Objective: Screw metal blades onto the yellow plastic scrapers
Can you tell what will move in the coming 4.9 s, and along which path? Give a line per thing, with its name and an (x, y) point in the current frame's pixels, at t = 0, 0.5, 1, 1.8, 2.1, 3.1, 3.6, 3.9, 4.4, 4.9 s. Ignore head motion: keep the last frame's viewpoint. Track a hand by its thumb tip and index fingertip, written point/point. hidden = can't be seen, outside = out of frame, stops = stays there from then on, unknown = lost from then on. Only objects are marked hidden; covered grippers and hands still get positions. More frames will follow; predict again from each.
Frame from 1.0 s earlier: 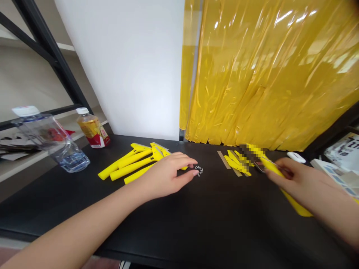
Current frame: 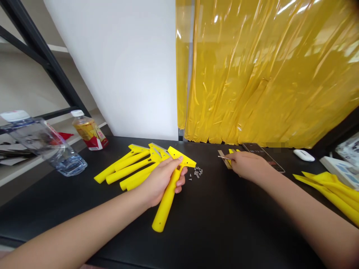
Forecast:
yellow plastic scraper handle: (172, 187) (171, 188) (172, 189) (173, 198) (170, 204) (166, 203) (163, 206) (163, 204) (169, 206) (170, 202)
metal scraper blade: (224, 159) (221, 177) (221, 175) (199, 172) (196, 176) (193, 176) (191, 178) (192, 179) (201, 190) (198, 179)
yellow plastic clamp plate: hidden hidden hidden hidden hidden (235, 166) (218, 171) (203, 175) (197, 178) (196, 175)
small screwdriver: (227, 158) (222, 168) (221, 169) (215, 166) (210, 171) (232, 153) (222, 158) (212, 162) (204, 168) (206, 165)
left hand: (185, 159)/(181, 168) (188, 165)/(187, 171) (189, 165)/(189, 171) (199, 175)/(197, 187) (199, 175)/(196, 191) (196, 172)/(188, 189) (198, 172)/(190, 190) (196, 172)/(192, 189) (204, 183)/(194, 190) (197, 176)/(191, 187)
right hand: (229, 160)/(224, 159) (222, 175)/(226, 173) (224, 177)/(224, 176) (202, 176)/(214, 182) (197, 183)/(212, 186) (230, 158)/(238, 162) unknown

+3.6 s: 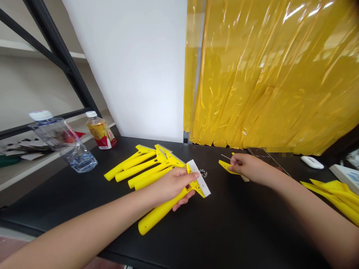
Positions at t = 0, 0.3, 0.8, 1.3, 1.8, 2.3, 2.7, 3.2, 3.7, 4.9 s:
yellow plastic scraper handle: (173, 202) (174, 202) (176, 206) (177, 202) (177, 202) (176, 199) (176, 200) (192, 174) (179, 183) (172, 191)
metal scraper blade: (199, 178) (201, 179) (208, 192) (205, 181) (201, 172) (202, 172) (202, 172) (201, 164) (199, 156) (189, 158)
yellow plastic clamp plate: (223, 173) (208, 176) (202, 179) (201, 176) (199, 177) (198, 174) (198, 174) (199, 175) (198, 161) (188, 162)
small screwdriver: (227, 160) (218, 164) (209, 169) (211, 167) (207, 169) hidden hidden hidden (224, 161) (222, 167)
left hand: (203, 173)/(196, 190) (202, 173)/(197, 190) (210, 185)/(200, 191) (203, 177)/(197, 188) (204, 181)/(196, 190) (202, 180)/(195, 188) (202, 179)/(195, 187) (193, 181)/(194, 175) (198, 163)/(197, 165) (192, 165)/(194, 182)

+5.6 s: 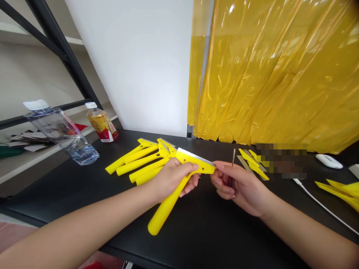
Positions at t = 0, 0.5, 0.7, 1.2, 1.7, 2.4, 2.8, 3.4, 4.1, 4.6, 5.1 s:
metal scraper blade: (196, 157) (196, 156) (190, 150) (191, 153) (193, 155) (191, 154) (191, 158) stops
yellow plastic clamp plate: (195, 163) (194, 162) (189, 156) (190, 158) (191, 161) (189, 159) (190, 164) stops
small screwdriver: (232, 166) (232, 164) (233, 154) (227, 157) (223, 164) (228, 161) (232, 157) (229, 162) (229, 161) (229, 169) (228, 173)
small silver screw: hidden hidden hidden hidden hidden (206, 168) (200, 164) (199, 168) stops
left hand: (198, 165)/(197, 184) (198, 164)/(196, 177) (194, 159)/(192, 171) (195, 161)/(191, 174) (195, 163)/(194, 178) (194, 163)/(191, 175) (194, 167)/(192, 177) (195, 167)/(194, 178) stops
right hand: (217, 166)/(220, 179) (216, 167)/(217, 173) (223, 161)/(215, 158) (225, 160)/(222, 155) (220, 155)/(222, 165) (226, 152)/(229, 163) (236, 150)/(236, 156) (231, 154)/(230, 161) (232, 153)/(231, 160) (229, 163)/(230, 171) (228, 170)/(230, 177)

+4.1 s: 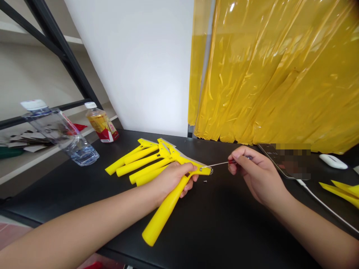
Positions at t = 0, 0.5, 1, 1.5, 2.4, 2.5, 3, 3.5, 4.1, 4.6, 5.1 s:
yellow plastic scraper handle: (172, 199) (173, 200) (174, 200) (174, 197) (173, 197) (173, 197) (173, 197) (173, 198) (173, 198) (173, 198) (177, 186)
metal scraper blade: (193, 161) (192, 161) (193, 161) (193, 160) (192, 161) (192, 161) (193, 161) (193, 161) (192, 161) (192, 162) (192, 152)
yellow plastic clamp plate: (192, 166) (192, 166) (192, 166) (192, 165) (191, 165) (191, 165) (191, 166) (191, 166) (191, 166) (190, 166) (191, 157)
small screwdriver: (232, 162) (231, 170) (231, 174) (220, 176) (222, 172) (222, 173) (221, 173) (222, 173) (222, 171) (221, 174) (227, 154)
small silver screw: (200, 169) (200, 171) (201, 171) (199, 171) (199, 171) (199, 171) (199, 171) (198, 171) (198, 171) (197, 172) (198, 159)
left hand: (195, 169)/(195, 181) (198, 170)/(196, 183) (197, 170)/(196, 182) (196, 169)/(193, 181) (196, 170)/(192, 181) (196, 170)/(193, 180) (195, 170)/(192, 181) (195, 170)/(192, 181) (195, 170)/(190, 181) (195, 170)/(191, 180) (190, 161)/(193, 165)
right hand: (234, 154)/(233, 161) (231, 164)/(233, 173) (230, 171)/(233, 179) (224, 179)/(225, 179) (224, 176)/(229, 177) (223, 177)/(227, 178) (224, 175)/(230, 177) (223, 176)/(229, 176) (224, 175)/(228, 174) (221, 178)/(229, 182) (230, 164)/(221, 152)

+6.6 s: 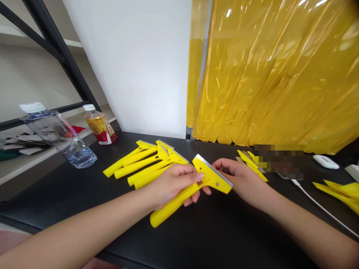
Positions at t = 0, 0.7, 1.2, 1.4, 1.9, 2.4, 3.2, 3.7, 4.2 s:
yellow plastic scraper handle: (185, 195) (185, 197) (186, 198) (186, 196) (179, 179) (179, 183) (187, 200) (188, 201) (186, 196)
metal scraper blade: (215, 170) (217, 177) (219, 179) (219, 177) (201, 153) (202, 155) (223, 188) (225, 192) (220, 183)
yellow plastic clamp plate: (212, 176) (213, 181) (215, 183) (214, 182) (198, 158) (200, 160) (218, 192) (219, 195) (215, 186)
small screwdriver: hidden (231, 199) (228, 184) (227, 182) (226, 168) (228, 173) hidden hidden (235, 205)
small silver screw: (217, 184) (217, 191) (219, 193) (218, 190) (204, 163) (206, 165) (222, 203) (223, 207) (219, 197)
left hand: (206, 174)/(206, 186) (208, 180)/(207, 194) (209, 182)/(207, 181) (207, 177)/(205, 172) (192, 155)/(189, 161) (194, 158)/(191, 161) (210, 185)/(202, 192) (210, 187)/(202, 194) (210, 181)/(199, 188)
right hand: (213, 174)/(212, 177) (215, 170)/(219, 182) (217, 169)/(209, 177) (218, 168)/(209, 174) (225, 154)/(221, 161) (226, 168)/(227, 175) (210, 178)/(207, 182) (210, 180)/(207, 184) (216, 171)/(225, 188)

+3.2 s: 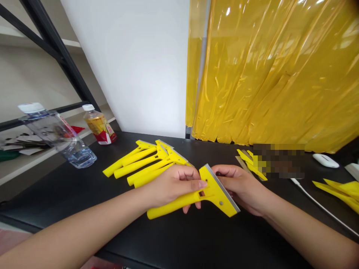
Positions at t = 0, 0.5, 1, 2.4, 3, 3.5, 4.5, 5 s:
yellow plastic scraper handle: (186, 200) (187, 201) (185, 195) (190, 186) (193, 183) (192, 172) (196, 168) (196, 169)
metal scraper blade: (223, 188) (225, 191) (220, 182) (213, 185) (212, 181) (207, 167) stops
yellow plastic clamp plate: (217, 191) (219, 194) (214, 186) (208, 185) (206, 181) (202, 169) stops
small screwdriver: hidden hidden (235, 204) (233, 171) (227, 177) (227, 161) (233, 158) (238, 155)
small silver screw: (221, 203) (222, 207) (218, 196) (207, 189) (205, 185) (200, 171) hidden hidden
left hand: (210, 185)/(202, 192) (209, 187)/(202, 194) (209, 181)/(199, 187) (198, 188)/(205, 186) (198, 185)/(203, 184) (194, 174)/(199, 172) (193, 176)/(206, 169) (193, 177)/(205, 172)
right hand: (210, 177)/(206, 181) (209, 179)/(206, 183) (215, 171)/(224, 187) (239, 158)/(234, 165) (228, 171)/(227, 176) (237, 149)/(229, 158) (243, 145)/(237, 155) (255, 140)/(244, 150)

